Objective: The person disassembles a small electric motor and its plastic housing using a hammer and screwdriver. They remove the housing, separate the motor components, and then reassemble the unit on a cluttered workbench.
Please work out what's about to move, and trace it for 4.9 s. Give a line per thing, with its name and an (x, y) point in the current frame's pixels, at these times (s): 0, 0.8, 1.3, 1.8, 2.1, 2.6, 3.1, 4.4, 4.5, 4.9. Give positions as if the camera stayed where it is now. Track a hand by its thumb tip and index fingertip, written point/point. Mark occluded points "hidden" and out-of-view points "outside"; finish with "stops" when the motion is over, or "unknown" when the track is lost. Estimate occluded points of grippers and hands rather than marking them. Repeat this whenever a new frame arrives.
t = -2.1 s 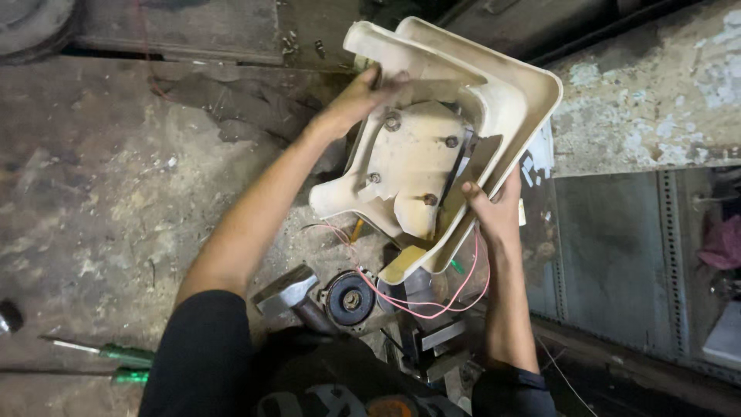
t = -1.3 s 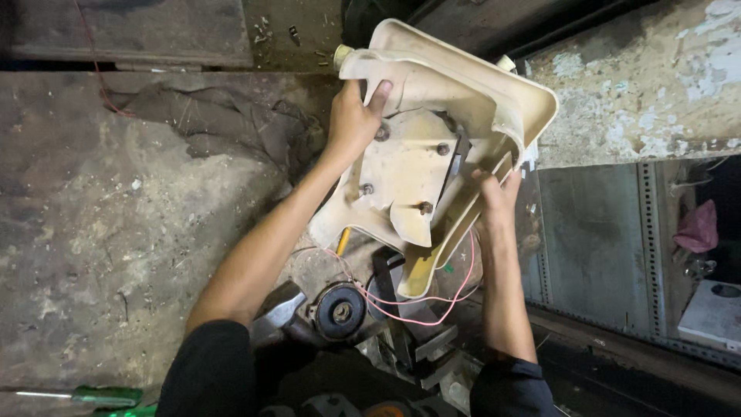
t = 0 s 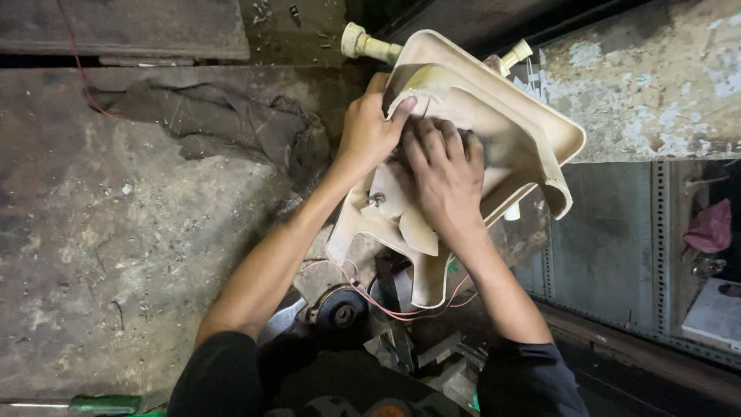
electric pump motor bolted to a cream plastic stool base: (446, 145) (448, 140) (452, 149) (454, 147) (451, 139) (442, 137) (444, 142) (419, 133) (419, 129) (411, 132)
left hand: (414, 96)/(401, 82) (424, 95)/(406, 79) (417, 110)/(407, 94) (421, 113)/(404, 89) (411, 142)/(397, 100) (376, 146)/(356, 108) (381, 154)/(360, 116) (446, 50)/(452, 45) (444, 54)/(451, 47) (446, 63)/(453, 49)
right hand: (396, 164)/(408, 124) (392, 161)/(412, 126) (398, 164)/(405, 142) (403, 170)/(405, 154) (416, 183)/(421, 175) (405, 188)/(405, 163) (404, 186)/(411, 160) (376, 170)/(385, 151) (385, 184)/(395, 165) (541, 61)/(497, 63)

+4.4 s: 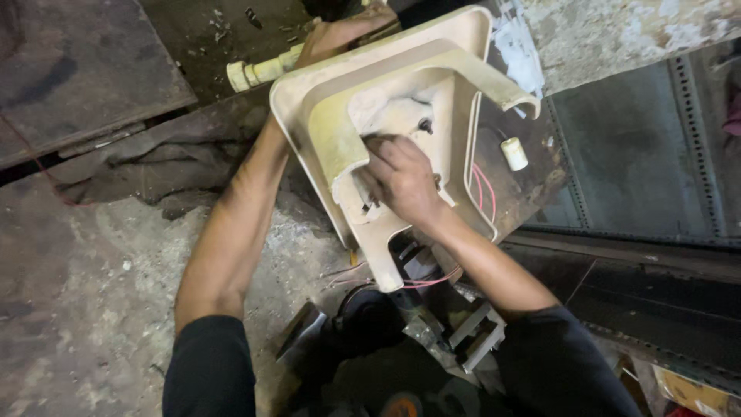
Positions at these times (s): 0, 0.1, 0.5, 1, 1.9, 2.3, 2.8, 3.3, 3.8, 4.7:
electric pump motor bolted to a cream plastic stool base: (388, 122) (386, 118) (381, 121) (390, 133) (395, 153) (393, 161) (387, 165) (377, 166) (362, 140) (256, 249)
left hand: (387, 27)/(396, 16) (388, 31)/(395, 18) (393, 39)/(398, 20) (394, 49)/(397, 25) (411, 41)/(393, 18) (392, 50)/(391, 37) (389, 39)/(391, 28) (392, 35)/(373, 29) (385, 28)/(355, 20) (302, 118)/(296, 77)
right hand: (357, 171)/(360, 151) (368, 185)/(372, 164) outside/(455, 14) (485, 63)/(472, 74) (513, 131)/(504, 129) (511, 159)/(507, 155) (513, 173)/(503, 169) (490, 174)/(481, 166) (476, 158)/(470, 148) (308, 349)/(304, 346)

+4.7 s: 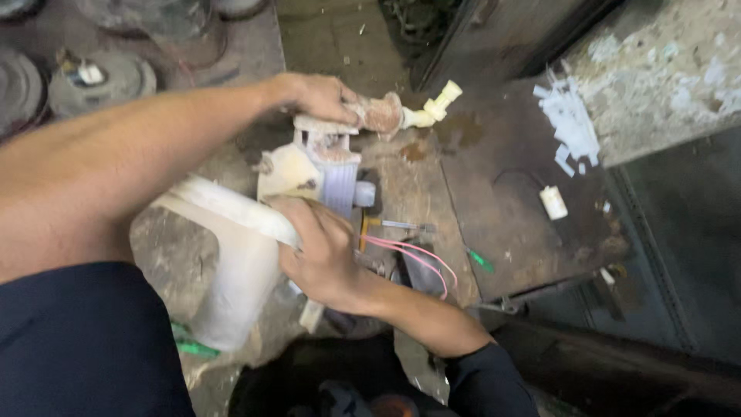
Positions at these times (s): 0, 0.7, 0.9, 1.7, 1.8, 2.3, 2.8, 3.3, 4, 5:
electric pump motor bolted to a cream plastic stool base: (289, 185) (296, 194) (299, 195) (314, 241) (318, 184) (291, 209) (284, 217) (293, 211) stops
left hand: (356, 127)/(364, 107) (366, 148)/(359, 116) (366, 148)/(357, 116) (340, 209)/(288, 201) (306, 226)/(242, 258) (225, 264)/(213, 285) (247, 281)/(226, 283) (247, 273)/(223, 279) (242, 252)/(172, 246) (237, 269)/(158, 238)
right hand: (285, 225)/(278, 199) (423, 149)/(406, 172) (431, 126)/(390, 156) (381, 125)/(371, 115) (385, 136)/(374, 119) (391, 176)/(403, 111) (387, 146)/(379, 104) (373, 166)/(388, 110) (390, 96)/(378, 126) (425, 133)/(397, 152)

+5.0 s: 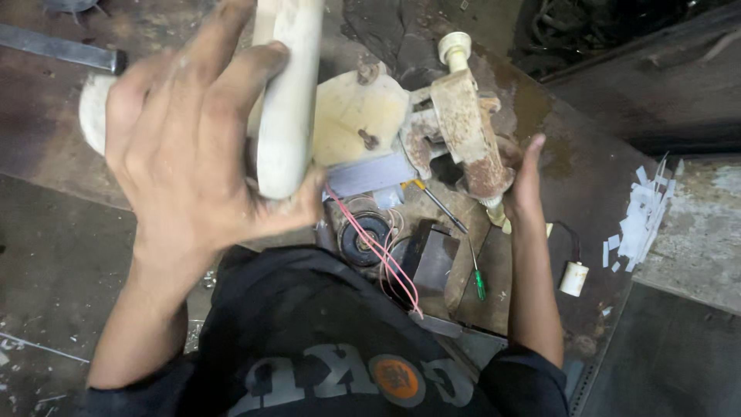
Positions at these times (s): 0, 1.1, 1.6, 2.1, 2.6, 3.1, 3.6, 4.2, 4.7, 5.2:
electric pump motor bolted to a cream plastic stool base: (353, 127) (344, 105) (359, 38) (372, 41) (356, 58) (357, 67) (310, 71) stops
long green-handled screwdriver: (116, 130) (116, 130) (116, 130) (116, 130) (116, 130) (116, 130) (116, 130) (102, 138) (42, 172) (348, 295)
right hand: (539, 143)/(487, 138) (483, 191)/(511, 163) (516, 136)/(560, 101) (532, 123)/(568, 94) (528, 109)/(574, 72) unknown

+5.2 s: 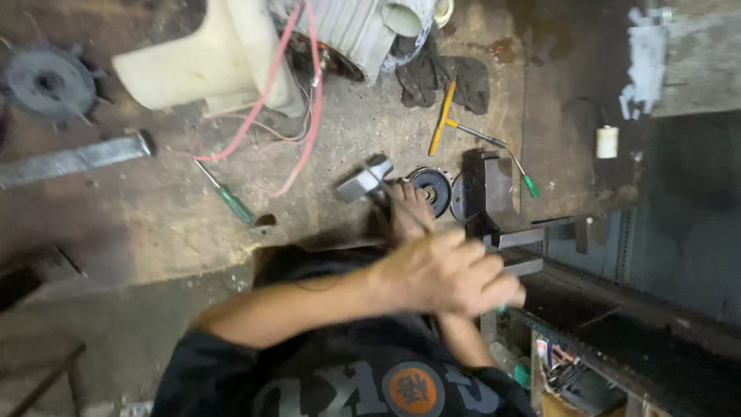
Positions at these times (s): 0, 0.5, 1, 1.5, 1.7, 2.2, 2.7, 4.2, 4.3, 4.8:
steel hammer with dark handle: (373, 188) (430, 207) (489, 222) (500, 200) (497, 199) (507, 184) (494, 180) (543, 199) (543, 209) (481, 183)
long green-handled screwdriver: (446, 249) (401, 136) (389, 114) (380, 124) (379, 111) (385, 96) (382, 96) (365, 114) (367, 112) (384, 105)
left hand: (517, 293)/(483, 276) (460, 144)/(438, 150) (416, 108)/(406, 111) (425, 118)/(396, 127) (413, 107)/(404, 113) (436, 96)/(409, 91) (432, 89)/(405, 94) (417, 106)/(384, 119) (418, 104)/(387, 116) (423, 81)/(404, 92)
right hand: (392, 201)/(406, 187) (409, 212)/(409, 206) (438, 231)/(436, 231) (449, 208)/(443, 214) (443, 209)/(438, 212) (446, 197)/(444, 196) (436, 190)/(441, 180) (479, 216)/(479, 213) (481, 216)/(477, 216) (436, 200)/(439, 200)

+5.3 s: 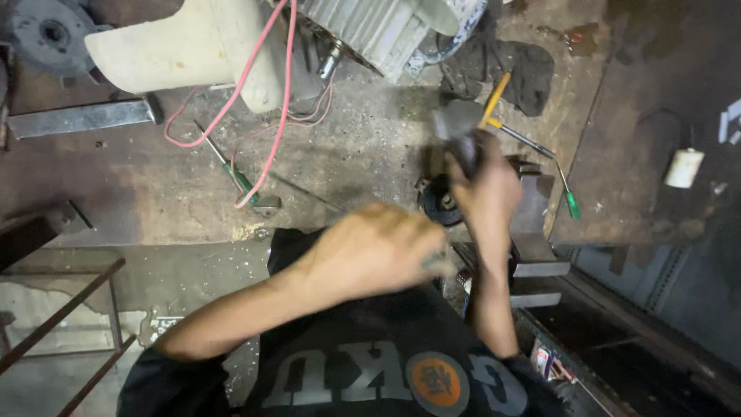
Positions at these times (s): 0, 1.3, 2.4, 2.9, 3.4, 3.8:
electric pump motor bolted to a cream plastic stool base: (353, 32) outside outside outside outside outside
steel hammer with dark handle: (461, 133) (417, 126) stops
long green-handled screwdriver: (365, 226) (289, 167) stops
right hand: (451, 159)/(479, 138) outside outside outside outside outside

